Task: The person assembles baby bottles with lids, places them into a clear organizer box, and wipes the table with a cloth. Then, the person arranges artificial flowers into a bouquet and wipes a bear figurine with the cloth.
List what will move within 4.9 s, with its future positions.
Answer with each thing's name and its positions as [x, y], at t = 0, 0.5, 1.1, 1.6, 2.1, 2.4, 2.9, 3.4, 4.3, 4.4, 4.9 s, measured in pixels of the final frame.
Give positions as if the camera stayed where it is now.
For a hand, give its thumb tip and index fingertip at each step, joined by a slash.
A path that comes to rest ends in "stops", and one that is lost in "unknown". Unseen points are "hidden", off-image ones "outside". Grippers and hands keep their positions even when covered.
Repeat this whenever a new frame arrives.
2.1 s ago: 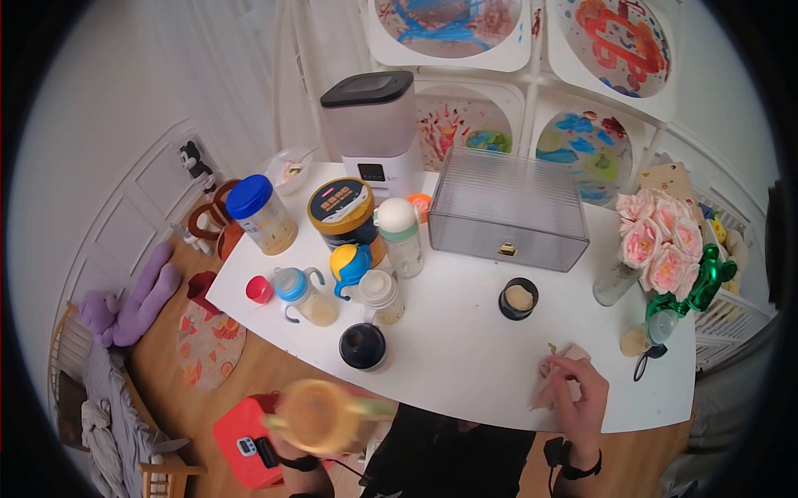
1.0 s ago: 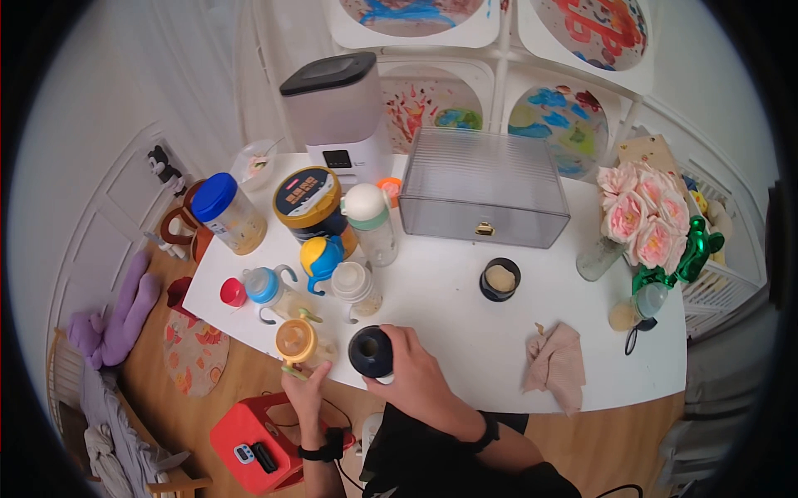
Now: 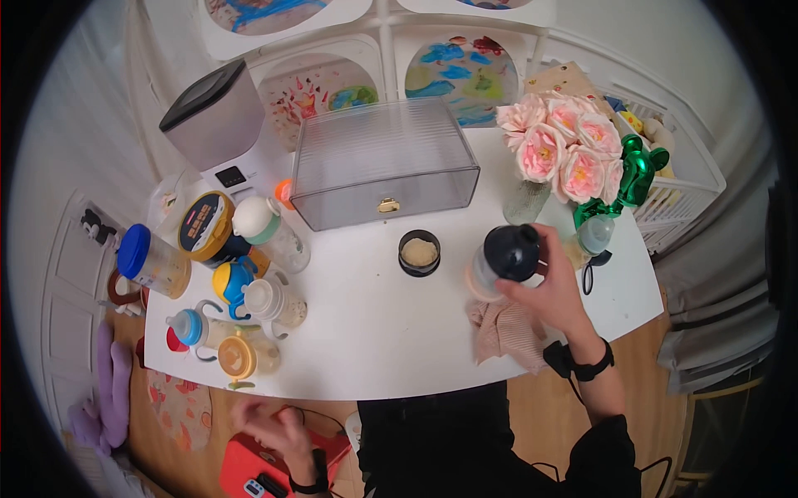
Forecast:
stacked formula dispenser with black spout: [503, 261] [502, 245] [510, 278] [479, 309] [489, 297] [494, 310] [489, 301] [495, 297] [487, 323] [483, 326] [469, 312]
small black cup of powder: [419, 253] [424, 251] [428, 310] [434, 342] [444, 329] [446, 335] [442, 329] [445, 329] [440, 342] stops
left hand: [283, 411]/[245, 397] [440, 280]/[408, 222] [445, 338]/[420, 270] [460, 376]/[457, 304] [478, 353]/[450, 287] [484, 364]/[459, 288] [481, 355]/[449, 277] [483, 352]/[449, 282] [479, 376]/[452, 278] [477, 370]/[440, 276] [462, 363]/[430, 274]
right hand: [499, 283]/[523, 229] [495, 257]/[513, 209] [511, 309]/[530, 211] [487, 345]/[488, 231] [474, 342]/[522, 235] [488, 369]/[505, 253] [473, 359]/[480, 288] [459, 355]/[478, 283] [479, 377]/[478, 297] [466, 376]/[471, 299] [442, 355]/[470, 287]

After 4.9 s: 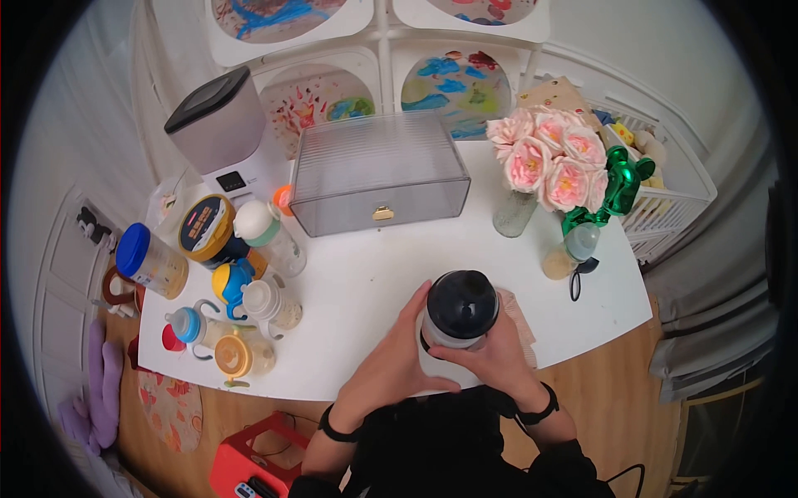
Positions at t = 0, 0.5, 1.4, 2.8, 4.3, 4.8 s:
stacked formula dispenser with black spout: [458, 312] [361, 318] [421, 327] [437, 342] [438, 366] [479, 342]
small black cup of powder: [430, 341] [391, 340] hidden hidden hidden [453, 367]
black dome cap with loop: [586, 266] [586, 266] [551, 300] [444, 334] [457, 359] [499, 329]
left hand: [452, 363]/[421, 275] [396, 345]/[349, 285] [431, 354]/[409, 288] [435, 380]/[421, 310] [450, 401]/[431, 334] [479, 380]/[442, 303]
right hand: [432, 353]/[459, 290] [602, 270]/[614, 253] [536, 335]/[567, 321] [497, 339]/[480, 292] [427, 389]/[438, 327] [471, 378]/[508, 292]

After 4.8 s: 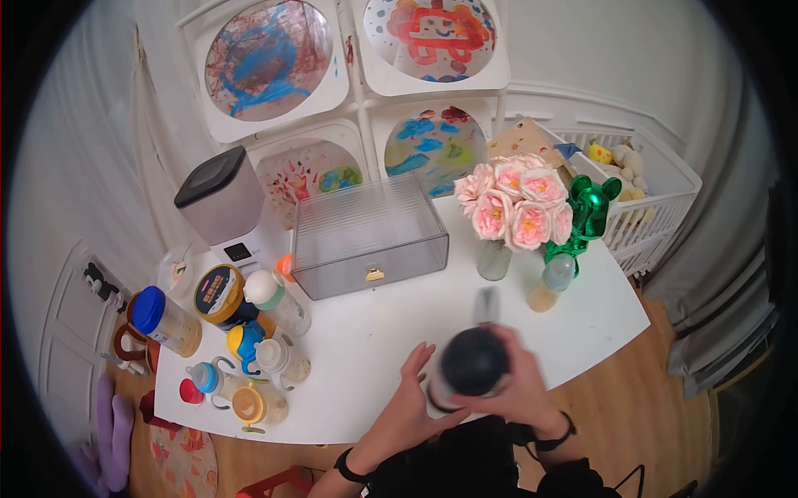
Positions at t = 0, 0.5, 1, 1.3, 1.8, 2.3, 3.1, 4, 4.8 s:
stacked formula dispenser with black spout: [460, 375] [627, 307] [612, 298] stops
small black cup of powder: [440, 398] [607, 323] [595, 314] stops
black dome cap with loop: [475, 361] [646, 292] [627, 283] stops
clear organizer drawer with gold knob: [373, 256] [373, 256] [373, 256] [369, 258] [374, 274] [378, 292] [383, 297] [392, 324] [394, 326]
left hand: [468, 408]/[424, 345] [434, 416]/[438, 377] [394, 298]/[378, 270] [387, 297]/[377, 270] [394, 317]/[383, 295] [403, 348]/[389, 318] [373, 319]/[379, 317] [381, 368]/[383, 352] [253, 408]/[236, 393]
right hand: [455, 405]/[480, 329] [628, 302]/[654, 280] [612, 293]/[635, 273] [618, 311]/[634, 299] [404, 307]/[406, 266] [419, 301]/[422, 297] [408, 263]/[392, 254] [409, 271]/[393, 251] [484, 390]/[479, 362]

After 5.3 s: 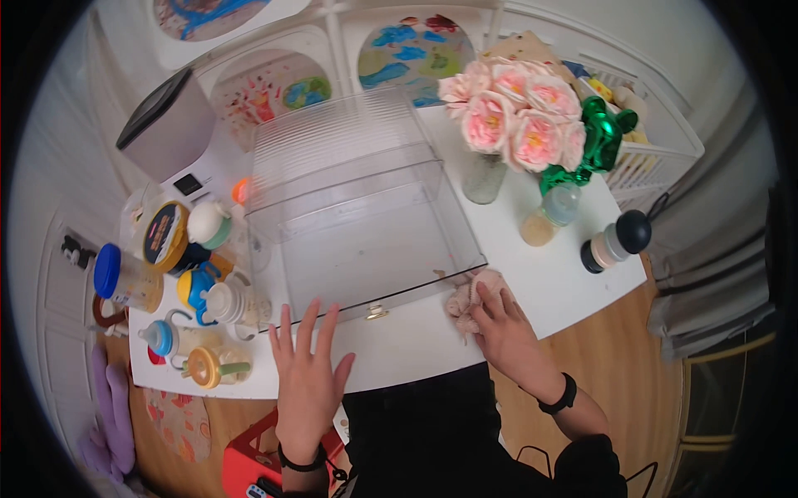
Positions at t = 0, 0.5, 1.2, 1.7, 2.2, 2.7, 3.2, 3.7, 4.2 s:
baby bottle with yellow collar and green handles: [218, 366] [218, 366] [218, 366] [218, 366] [215, 361] [219, 361] [267, 408] [340, 288] [315, 247]
pink cloth: [474, 300] [580, 299] [525, 357] stops
left hand: [344, 358]/[334, 311] [347, 360]/[334, 308] [397, 398]/[394, 358] [220, 388]/[176, 390] [243, 371]/[187, 364] [240, 367]/[193, 360] [285, 444]/[221, 383] [293, 373]/[250, 330] [232, 329]/[182, 305]
right hand: [478, 335]/[475, 309] [577, 315]/[580, 297] [438, 313]/[421, 281] [416, 305]/[408, 297] [416, 318]/[405, 302] [414, 320]/[406, 302] [371, 396]/[352, 330] [367, 320]/[348, 252] [291, 271]/[336, 257]

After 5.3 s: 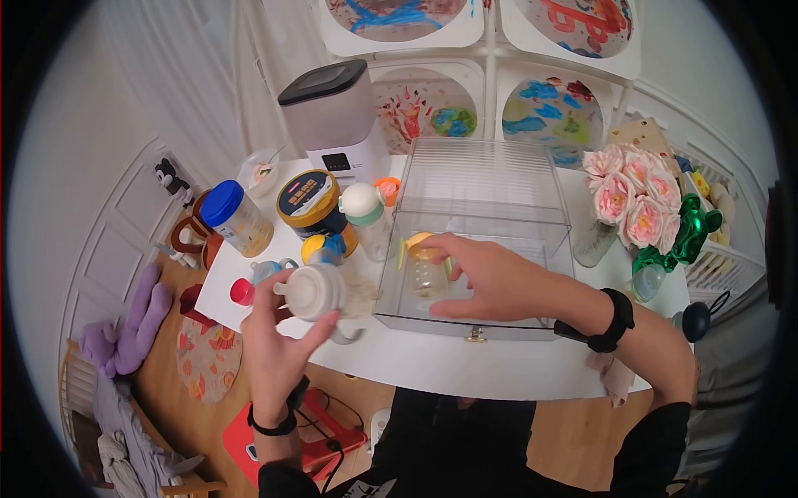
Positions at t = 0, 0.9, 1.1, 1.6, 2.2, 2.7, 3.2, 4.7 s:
baby bottle with white collar and handles: [327, 294] [478, 253] [470, 260] [472, 265] [471, 255] stops
baby bottle with light blue collar: [269, 274] [269, 274] [269, 274] [284, 287] [327, 305] [452, 281] [441, 304] [461, 308]
bottle with mint collar and white cap: [367, 219] [367, 219] [367, 219] [367, 219] [367, 219] [367, 219] [367, 219] [351, 207]
left hand: [339, 314]/[299, 275] [293, 271]/[258, 237] [253, 283]/[215, 261] [291, 293]/[258, 265] [310, 338]/[270, 275] [407, 308]/[387, 264] [408, 310]/[405, 297] [348, 224]/[341, 176]
right hand: [437, 310]/[433, 247] [478, 273]/[502, 272] [460, 272]/[478, 276] [474, 270]/[501, 272] [448, 309]/[442, 256] [487, 311]/[485, 258] [475, 319]/[471, 289] [534, 261]/[530, 238]

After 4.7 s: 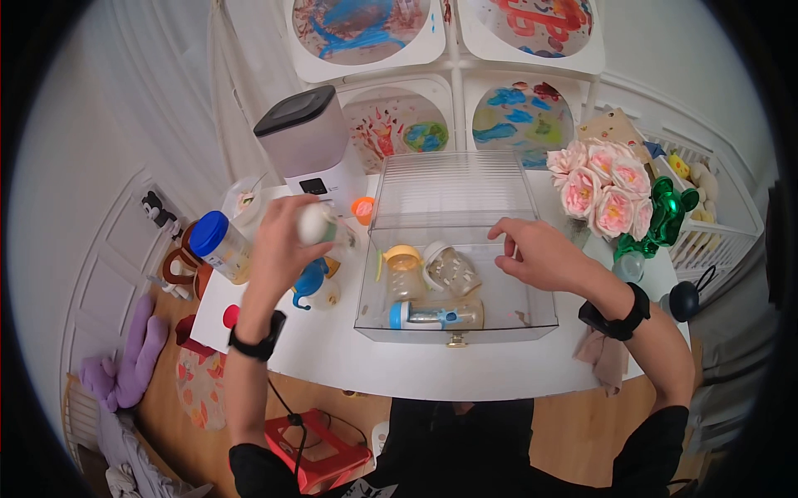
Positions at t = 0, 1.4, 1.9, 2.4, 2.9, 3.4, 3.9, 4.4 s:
bottle with mint collar and white cap: [325, 229] [488, 261] [490, 264] [492, 267] [493, 289] [482, 283] stops
blue and yellow sippy cup: [314, 283] [313, 279] [413, 256] [531, 265] [513, 257] [511, 264] stops
left hand: [324, 245]/[313, 201] [323, 293]/[304, 260] [406, 283]/[366, 217] [479, 291]/[472, 267] [482, 285]/[497, 263] [464, 299]/[488, 274] [461, 305]/[485, 278] [454, 313]/[476, 271]
right hand: [504, 263]/[498, 241] [497, 306]/[516, 294] [485, 309]/[479, 245] [529, 309]/[564, 269] [515, 301]/[534, 266] [538, 302]/[547, 275] [518, 290]/[516, 252] [526, 294]/[521, 253]

